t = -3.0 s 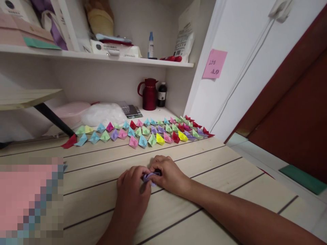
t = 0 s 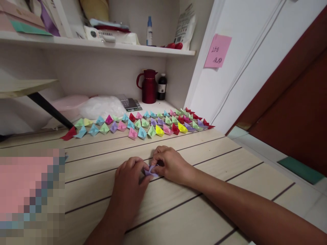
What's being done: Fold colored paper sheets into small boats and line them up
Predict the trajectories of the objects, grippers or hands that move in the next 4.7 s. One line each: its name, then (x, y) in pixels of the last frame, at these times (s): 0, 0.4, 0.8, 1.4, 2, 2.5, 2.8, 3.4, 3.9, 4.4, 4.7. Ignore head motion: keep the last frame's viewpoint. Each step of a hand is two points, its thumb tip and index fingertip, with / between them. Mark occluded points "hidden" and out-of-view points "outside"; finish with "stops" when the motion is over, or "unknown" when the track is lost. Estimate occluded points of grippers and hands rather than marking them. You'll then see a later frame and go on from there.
right hand: (153, 170)/(151, 169) (156, 173)/(152, 172) (160, 168)/(151, 171) (159, 169)/(153, 169) (156, 174)/(148, 163) (169, 176)/(159, 172) (167, 177)/(155, 175) (160, 189)/(147, 178) (158, 177)/(154, 171) (152, 173)/(154, 168) (152, 169)/(155, 167)

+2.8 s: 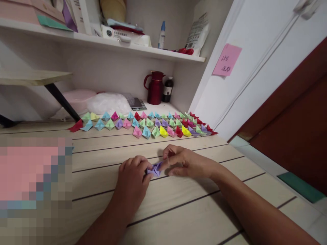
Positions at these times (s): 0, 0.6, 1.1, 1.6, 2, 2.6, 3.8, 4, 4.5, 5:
purple paper boat: (155, 169) (153, 168) (153, 169) (153, 167) (151, 166) (156, 164) (153, 163) (152, 163) stops
left hand: (148, 173)/(153, 171) (148, 174)/(153, 168) (148, 173)/(154, 172) (147, 172)/(154, 168) (147, 171)/(151, 170) (149, 168)/(150, 174) (151, 168)/(152, 166) (149, 165)/(149, 169) stops
right hand: (171, 177)/(159, 172) (163, 187)/(150, 175) (161, 175)/(158, 169) (156, 171)/(158, 166) (156, 167)/(159, 165) (153, 172)/(154, 165) (156, 162)/(157, 162) stops

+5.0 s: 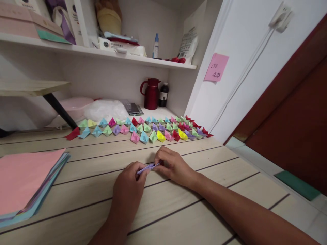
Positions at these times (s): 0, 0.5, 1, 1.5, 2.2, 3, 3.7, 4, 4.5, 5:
purple paper boat: (149, 167) (148, 167) (147, 167) (152, 163) (155, 161) (155, 166) (150, 160) (150, 162) (152, 168) (155, 167)
left hand: (146, 170)/(146, 174) (146, 172)/(148, 171) (147, 171)/(149, 172) (150, 168)/(150, 171) (144, 160)/(143, 163) (154, 169)/(153, 170) (153, 162)/(154, 163) (152, 162)/(156, 169) (151, 164)/(156, 171) (150, 171)/(152, 174)
right hand: (155, 168)/(157, 167) (155, 168)/(151, 168) (154, 166)/(152, 167) (154, 165)/(153, 147) (158, 158)/(161, 160) (154, 162)/(157, 167) (146, 174)/(151, 178) (147, 170)/(152, 181) (153, 167)/(154, 178) (154, 169)/(160, 168)

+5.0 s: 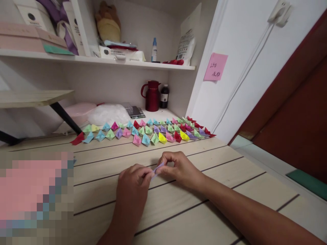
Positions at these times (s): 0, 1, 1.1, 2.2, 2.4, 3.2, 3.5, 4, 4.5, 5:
left hand: (152, 173)/(154, 177) (149, 176)/(146, 169) (149, 172)/(145, 167) (152, 180)/(153, 185) (152, 181)/(154, 187) (149, 183)/(153, 184) (151, 183)/(153, 188) (148, 187)/(151, 173) (149, 186)/(154, 182) (151, 181)/(154, 183)
right hand: (155, 171)/(162, 170) (159, 176)/(157, 173) (159, 175)/(155, 171) (162, 168)/(160, 171) (161, 168)/(160, 171) (162, 168)/(160, 171) (162, 167)/(158, 169) (163, 165)/(156, 158) (160, 165)/(154, 159) (161, 170)/(155, 160)

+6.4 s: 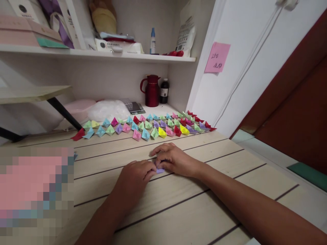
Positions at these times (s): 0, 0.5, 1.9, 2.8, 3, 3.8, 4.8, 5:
purple paper boat: (159, 169) (122, 148) (127, 135) stops
left hand: (154, 171)/(155, 176) (123, 159)/(125, 161) (126, 142)/(128, 145) (127, 142)/(128, 142) stops

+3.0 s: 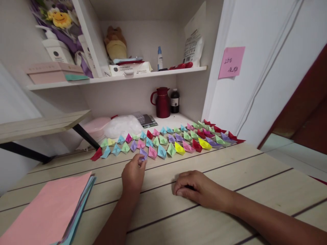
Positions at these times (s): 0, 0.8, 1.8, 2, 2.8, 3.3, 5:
left hand: (144, 162)/(144, 159) (143, 162)/(144, 159) (144, 162)/(144, 158) (144, 161)/(144, 159) (143, 162)/(145, 160) (144, 162)/(144, 158) (127, 162)/(132, 157)
right hand: (177, 193)/(177, 198) (177, 193)/(177, 199) (177, 193)/(176, 198) (177, 193)/(176, 199) (178, 193)/(177, 198) (178, 193)/(177, 199) (139, 142)/(135, 144)

